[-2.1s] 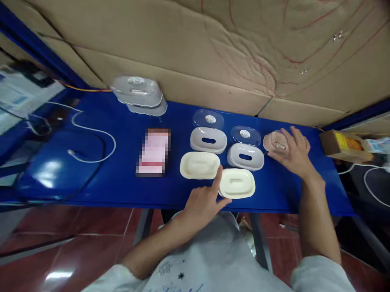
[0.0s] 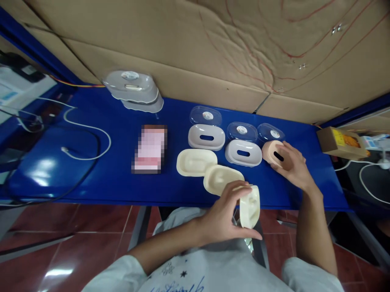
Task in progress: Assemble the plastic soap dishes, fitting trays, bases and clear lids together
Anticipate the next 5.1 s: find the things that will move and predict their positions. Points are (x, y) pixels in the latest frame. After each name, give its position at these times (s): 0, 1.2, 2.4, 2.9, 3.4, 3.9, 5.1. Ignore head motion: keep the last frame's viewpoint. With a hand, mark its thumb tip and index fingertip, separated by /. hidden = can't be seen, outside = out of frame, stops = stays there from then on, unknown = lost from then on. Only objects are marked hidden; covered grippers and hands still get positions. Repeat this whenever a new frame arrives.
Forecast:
grey slotted soap dish: (207, 137) (207, 137) (203, 136) (190, 175) (189, 175) (190, 175) (202, 168)
clear lid with sticker: (205, 117) (205, 117) (205, 117) (205, 117) (205, 117) (205, 117) (207, 134)
cream oval tray: (196, 162) (196, 162) (189, 184) (191, 175) (190, 176) (188, 175) (202, 161)
cream oval tray: (223, 178) (237, 173) (234, 163) stops
cream oval tray: (249, 207) (278, 185) (285, 185) stops
left hand: (262, 248)/(255, 192) (254, 207)/(260, 184) (165, 172)/(194, 168) (164, 164)/(197, 160) (171, 168)/(191, 161) (175, 171)/(187, 159) (183, 162)/(193, 157)
right hand: (271, 163)/(276, 146) (260, 198)/(259, 179) (208, 147)/(206, 138) (203, 190)/(192, 187) (210, 193)/(193, 187) (207, 177)/(194, 168) (209, 149)/(209, 133)

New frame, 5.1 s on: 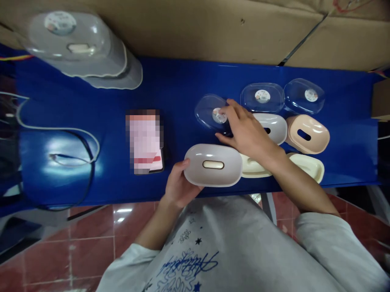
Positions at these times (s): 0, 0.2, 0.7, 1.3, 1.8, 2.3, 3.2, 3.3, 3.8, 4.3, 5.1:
grey slotted soap dish: (213, 165) (212, 156) (215, 145) (195, 159) (215, 168) (236, 162) (204, 122) (201, 108) (198, 84) stops
grey slotted soap dish: (273, 128) (273, 128) (273, 128) (273, 128) (273, 128) (273, 128) (273, 128) (273, 128) (273, 128) (273, 128) (227, 153)
clear lid with sticker: (213, 113) (220, 100) (219, 140) (193, 157) (214, 168) (239, 162) (204, 118) (201, 103) (198, 81) stops
cream oval tray: (213, 165) (212, 156) hidden hidden hidden hidden hidden hidden hidden hidden hidden
cream oval tray: (253, 166) (253, 166) (253, 166) (253, 166) (253, 166) (253, 166) (253, 166) (253, 166) (253, 166) (238, 158) (203, 161)
left hand: (189, 158)/(200, 148) (188, 147)/(199, 144) (186, 135)/(210, 133) (162, 144)/(200, 142) (186, 151)/(217, 152) (201, 143)/(228, 144) (180, 133)/(198, 127) (184, 136)/(198, 128) (201, 141)/(211, 133) (208, 149)/(216, 141) (201, 139)/(222, 143)
right hand: (218, 133)/(216, 111) (227, 129)/(228, 96) (238, 160)/(223, 134) (218, 177)/(197, 149) (231, 183)/(219, 164) (245, 176)/(245, 160) (219, 139)/(204, 112) (214, 123)/(198, 98) (249, 143)/(243, 117) (231, 176)/(225, 166) (235, 175)/(223, 173)

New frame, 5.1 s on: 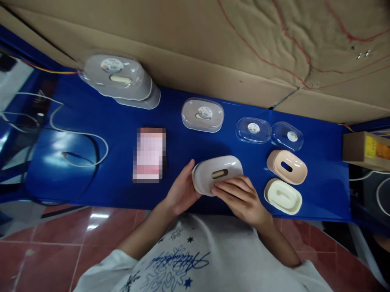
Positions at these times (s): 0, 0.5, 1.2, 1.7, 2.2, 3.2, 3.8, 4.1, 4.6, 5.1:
clear lid with sticker: (253, 130) (251, 130) (217, 173) (218, 172) (217, 173) (218, 170) (220, 171) (211, 169) (219, 180) (217, 179)
cream oval tray: (196, 178) (215, 173) hidden hidden hidden hidden hidden hidden hidden hidden
left hand: (198, 161)/(215, 166) (205, 172)/(210, 164) (198, 163)/(212, 158) (200, 154)/(217, 159) (199, 154)/(215, 165) (199, 150)/(219, 157) (195, 155)/(210, 160) (197, 163)/(199, 153) (215, 194)/(203, 168) (213, 199)/(206, 161)
right hand: (221, 196)/(211, 193) (243, 150)/(243, 132) (220, 195)/(214, 166) (220, 196)/(220, 162) (219, 199)/(224, 175) (222, 196)/(226, 172) (227, 189)/(233, 171) (214, 196)/(211, 185) (238, 186)/(237, 156) (232, 189)/(231, 161)

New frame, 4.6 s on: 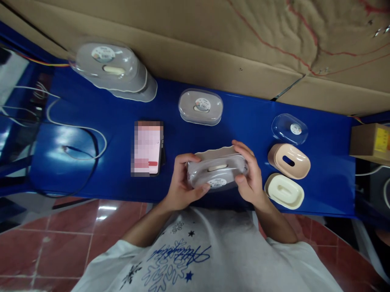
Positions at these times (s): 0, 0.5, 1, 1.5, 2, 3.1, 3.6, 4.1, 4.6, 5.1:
grey slotted soap dish: (217, 166) (215, 167) (226, 172) (225, 169) (220, 167) (221, 171) (219, 169) (215, 176) (219, 177) (218, 178)
clear lid with sticker: (217, 174) (215, 173) (227, 177) (226, 175) (223, 172) (224, 173) (222, 171) (215, 170) (218, 168) (218, 168)
left hand: (211, 187)/(199, 162) (210, 193)/(202, 154) (225, 200)/(214, 163) (230, 205)/(212, 159) (224, 195)/(214, 159) (198, 153)/(213, 156) (214, 169)/(213, 155) (200, 150)/(210, 157) (201, 149)/(214, 160) (197, 145)/(217, 158)
right hand: (235, 180)/(235, 149) (230, 183)/(229, 155) (264, 168)/(240, 150) (265, 166)/(245, 144) (247, 159)/(235, 152) (244, 153)/(233, 151) (242, 152)/(231, 151) (223, 203)/(224, 161) (240, 182)/(229, 161) (247, 196)/(232, 160)

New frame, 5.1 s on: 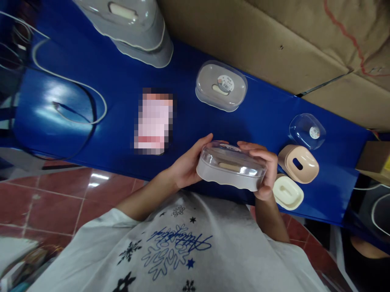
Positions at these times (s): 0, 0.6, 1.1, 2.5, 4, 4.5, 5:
peach slotted soap dish: (299, 164) (299, 164) (299, 164) (299, 164) (299, 164) (299, 164) (287, 142)
grey slotted soap dish: (230, 170) (240, 168) (241, 174) (221, 158) (261, 122) stops
clear lid with sticker: (233, 159) (243, 154) (244, 161) (233, 163) (264, 119) stops
cream oval tray: (288, 192) (288, 192) (288, 192) (288, 192) (275, 180) (252, 174) (239, 163)
left hand: (213, 129)/(230, 148) (218, 196)/(217, 132) (225, 179)/(220, 145) unknown
right hand: (262, 195)/(250, 153) (242, 184)/(260, 152) (245, 199)/(264, 159) (220, 186)/(241, 151) (259, 183)/(268, 166) (240, 187)/(246, 172) (270, 152)/(293, 139)

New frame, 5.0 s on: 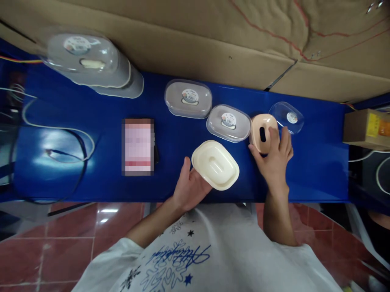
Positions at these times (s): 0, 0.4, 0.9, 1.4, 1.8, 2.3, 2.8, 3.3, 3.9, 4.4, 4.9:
peach slotted soap dish: (263, 134) (216, 161) (211, 159) (215, 163) (206, 156) (205, 156) (267, 142) (265, 136) (273, 138) stops
grey slotted soap dish: (188, 100) (188, 100) (188, 100) (188, 100) (188, 100) (188, 100) (188, 100) (191, 101) (205, 163) (205, 171) (201, 182)
clear lid with sticker: (189, 97) (189, 97) (189, 97) (189, 97) (189, 97) (189, 97) (189, 97) (191, 98) (206, 162) (205, 167) (192, 124)
clear lid with sticker: (287, 118) (287, 118) (287, 118) (278, 127) (224, 158) (217, 158) (275, 142) (270, 135) (277, 137) stops
left hand: (187, 154)/(219, 157) (191, 152)/(223, 153) (196, 155)/(208, 149) (207, 159)/(215, 151) (195, 162)/(221, 147) (198, 167)/(219, 149) (213, 162)/(211, 135) (190, 121)/(187, 95) (200, 176)/(205, 160) (202, 187)/(193, 156) (197, 197)/(193, 167)
right hand: (252, 146)/(269, 129) (222, 184)/(228, 160) (253, 150)/(266, 122) (267, 136)/(288, 117) (211, 179)/(228, 142) (204, 178)/(225, 141) (255, 156)/(279, 128) (254, 149)/(269, 122) (219, 171)/(214, 144) (213, 183)/(201, 151) (200, 143)/(195, 117)

